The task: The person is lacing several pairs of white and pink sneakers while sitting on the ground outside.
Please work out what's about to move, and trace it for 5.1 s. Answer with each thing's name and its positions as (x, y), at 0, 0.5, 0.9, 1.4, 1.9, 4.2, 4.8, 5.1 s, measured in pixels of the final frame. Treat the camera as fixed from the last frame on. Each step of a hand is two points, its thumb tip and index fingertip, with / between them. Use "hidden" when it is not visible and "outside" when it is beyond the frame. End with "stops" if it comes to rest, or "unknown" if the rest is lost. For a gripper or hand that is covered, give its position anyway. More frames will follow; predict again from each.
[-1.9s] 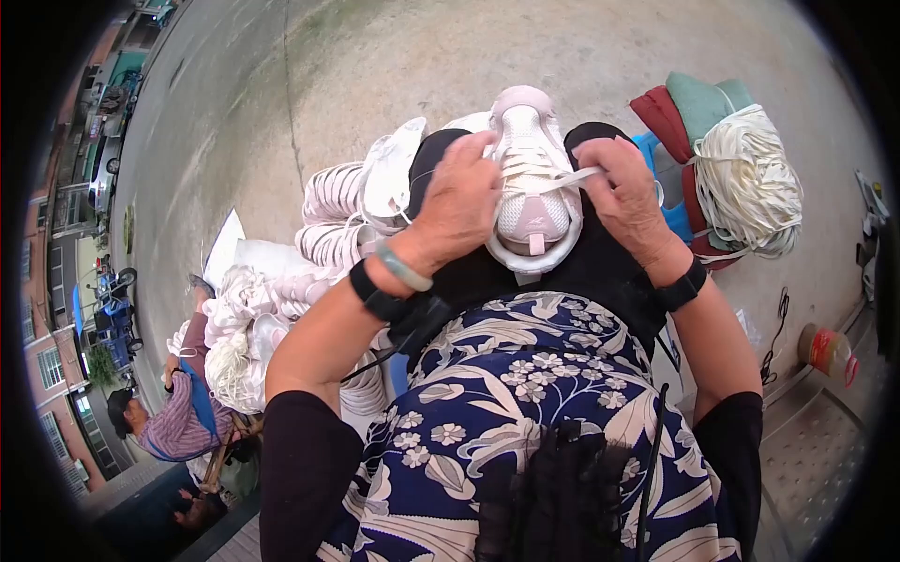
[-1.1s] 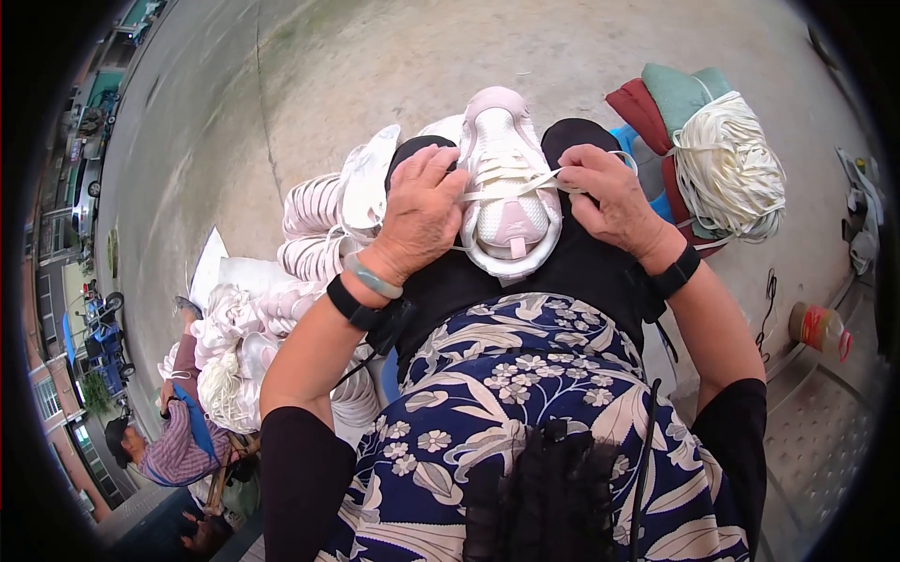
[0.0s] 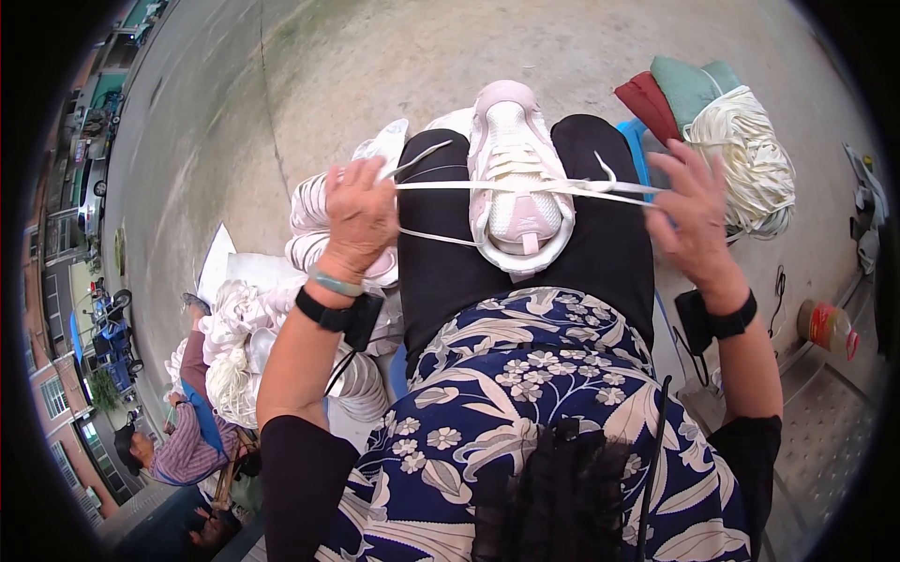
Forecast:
left hand: (388, 190)/(388, 188) (346, 243)/(344, 239) (469, 201)/(480, 181) (467, 190)/(469, 188) (448, 209)/(458, 204) (481, 176)/(485, 190) (448, 176)/(457, 189) (456, 175)/(465, 186)
right hand: (659, 213)/(665, 211) (698, 236)/(697, 224) (566, 210)/(572, 187) (579, 194)/(580, 190) (601, 192)/(598, 194) (584, 200)/(584, 218) (578, 174)/(580, 183) (572, 171)/(574, 176)

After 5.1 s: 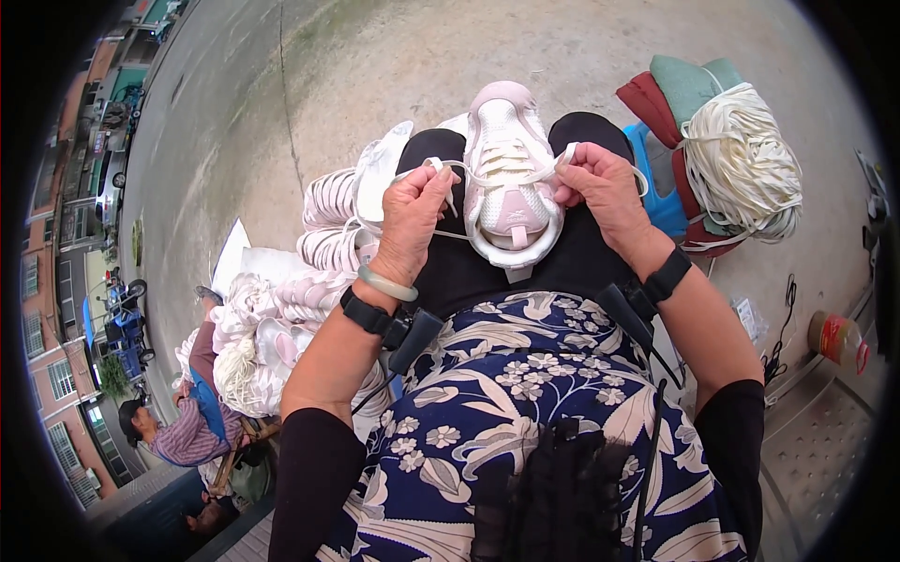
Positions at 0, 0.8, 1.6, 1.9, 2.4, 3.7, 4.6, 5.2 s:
white and pink sneaker: (510, 176) (511, 177) (507, 175) (504, 174) (503, 174) (507, 154) stops
white shoelace: (510, 173) (511, 174) (507, 169) (503, 165) (502, 163) (503, 137) (518, 151) (529, 136)
left hand: (446, 170)/(456, 181) (461, 183)/(460, 189) (468, 171)/(465, 171) (468, 171)/(465, 170) (467, 176)/(464, 175) (478, 144)/(473, 146) (470, 149)/(475, 150) (515, 166)/(514, 152)
right hand: (559, 166)/(561, 171) (555, 166)/(555, 171) (541, 195)/(553, 192) (516, 205)/(508, 196) (501, 203)/(506, 201) (495, 164)/(495, 164) (745, 265)/(745, 264) (564, 168)/(566, 140)

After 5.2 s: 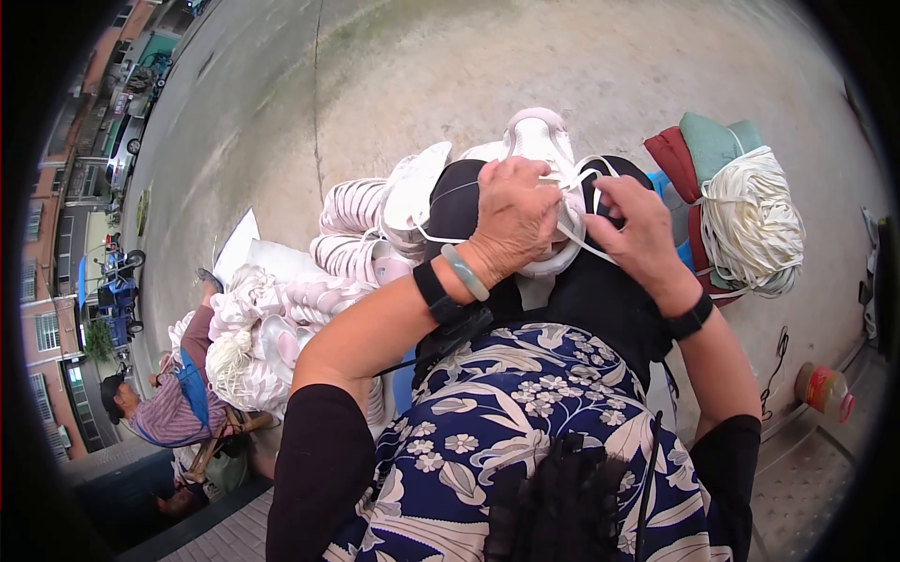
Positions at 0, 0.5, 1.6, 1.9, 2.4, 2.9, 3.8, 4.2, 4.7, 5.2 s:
white shoelace: (571, 181) (572, 180) (545, 197) (546, 196) (549, 201) (542, 206) (546, 195) stops
left hand: (553, 207)/(554, 194) (559, 197)/(557, 190) (447, 218)/(443, 206) (501, 199)/(497, 190) (496, 241)/(483, 242) (473, 230)/(470, 237) (505, 170)/(499, 175) (506, 177)/(496, 187) (501, 174)/(498, 190) (519, 217)/(501, 231)
right hand: (598, 216)/(604, 190) (572, 213)/(576, 193) (597, 172)/(594, 176) (606, 165)/(607, 180) (579, 197)/(579, 187) (575, 211)/(570, 185) (585, 185)/(589, 189) (595, 183)/(591, 183) (588, 189)/(586, 188) (581, 198)/(585, 189)

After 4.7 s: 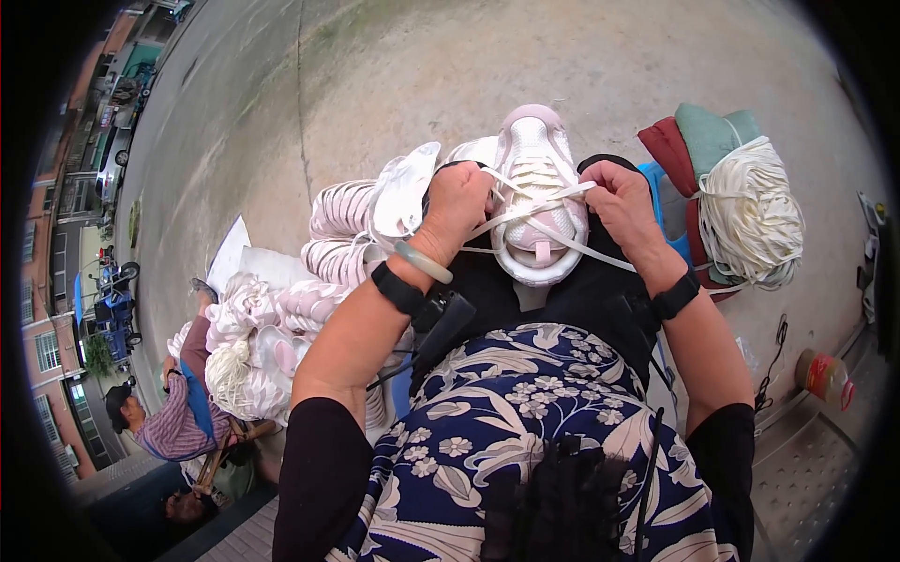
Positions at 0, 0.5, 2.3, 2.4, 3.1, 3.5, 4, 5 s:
white shoelace: (537, 200) (537, 194) (527, 200) (528, 201) (531, 194) (531, 174) stops
left hand: (492, 177)/(489, 195) (512, 224)/(493, 238) (455, 240)/(463, 251) (459, 240)/(467, 251) (488, 226)/(489, 226) (497, 192)/(508, 182) (501, 200)/(496, 175) (487, 200)/(477, 159)
right hand: (583, 189)/(581, 188) (576, 199)/(580, 190) (584, 178)/(574, 165) (588, 176)/(578, 162) (607, 155)/(592, 151) (593, 143)/(583, 141) stops

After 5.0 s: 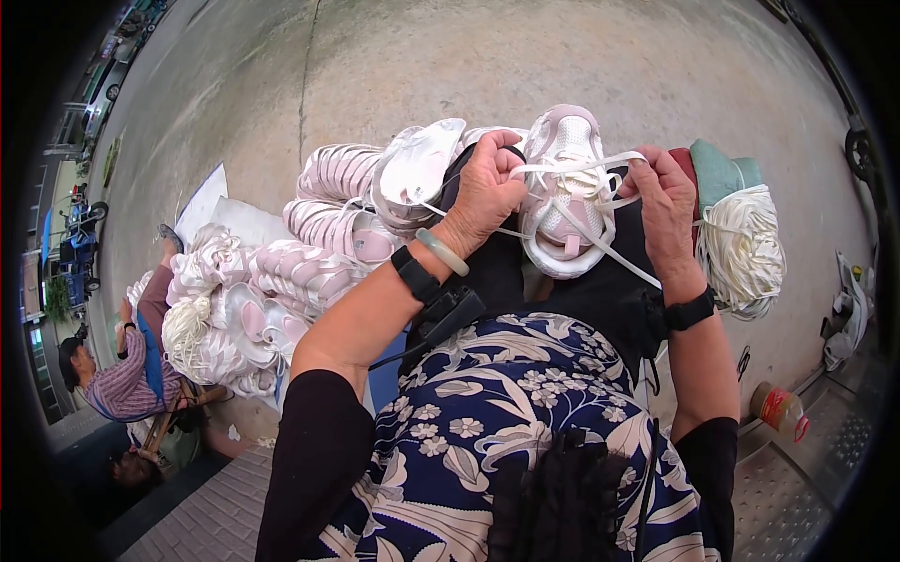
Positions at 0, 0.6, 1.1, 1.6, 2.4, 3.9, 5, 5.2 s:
left hand: (525, 186)/(520, 144) (535, 190)/(529, 153) (542, 193)/(542, 160) (533, 185)/(534, 149) (531, 187)/(536, 149) (532, 186)/(543, 145) (533, 194)/(528, 198) (529, 186)/(526, 187)
right hand: (634, 160)/(625, 156) (574, 224)/(567, 218) (550, 214)/(544, 219) (552, 212)/(544, 211) (552, 210)/(543, 209) (550, 210)/(539, 207) (545, 212)/(541, 221) (556, 217)/(558, 226)

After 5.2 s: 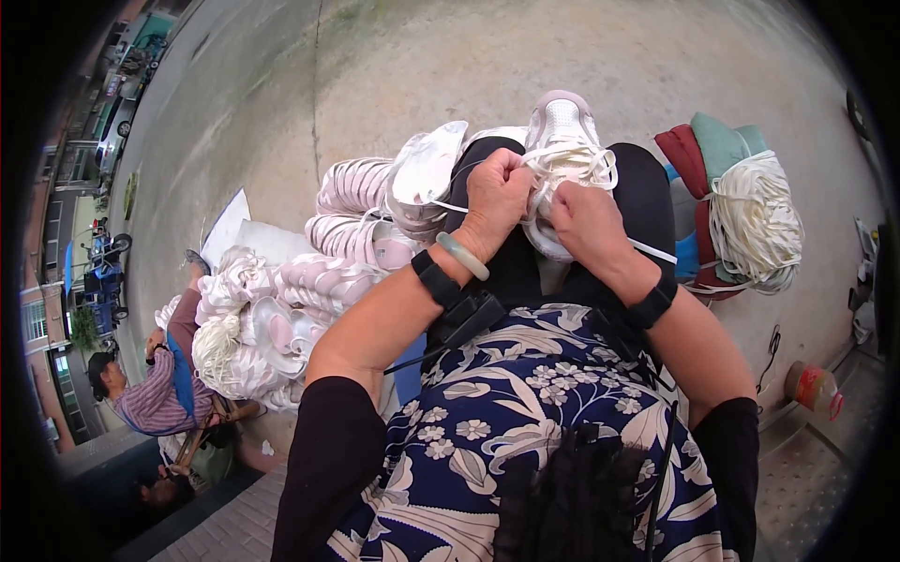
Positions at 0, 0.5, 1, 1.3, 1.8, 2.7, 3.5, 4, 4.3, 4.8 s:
white shoelace: (567, 166) (586, 198) (568, 189) (566, 188) (565, 191) (577, 188) (569, 184) (580, 170) stops
left hand: (527, 174)/(524, 176) (577, 155)/(573, 154) (515, 175)/(515, 172) (521, 178)/(521, 177) (511, 182)/(512, 181) (532, 196)/(533, 177) (583, 226)/(581, 221) (596, 219)/(589, 229) (593, 220)/(591, 226) (590, 214)/(591, 213)
right hand: (556, 200)/(560, 209) (615, 251)/(614, 257) (666, 272)/(668, 276) (663, 264)/(664, 261) (649, 235)/(650, 218) (735, 247)/(736, 243) (720, 206)/(719, 212) (630, 194)/(627, 206) (624, 194)/(621, 200) (610, 182)/(608, 188)

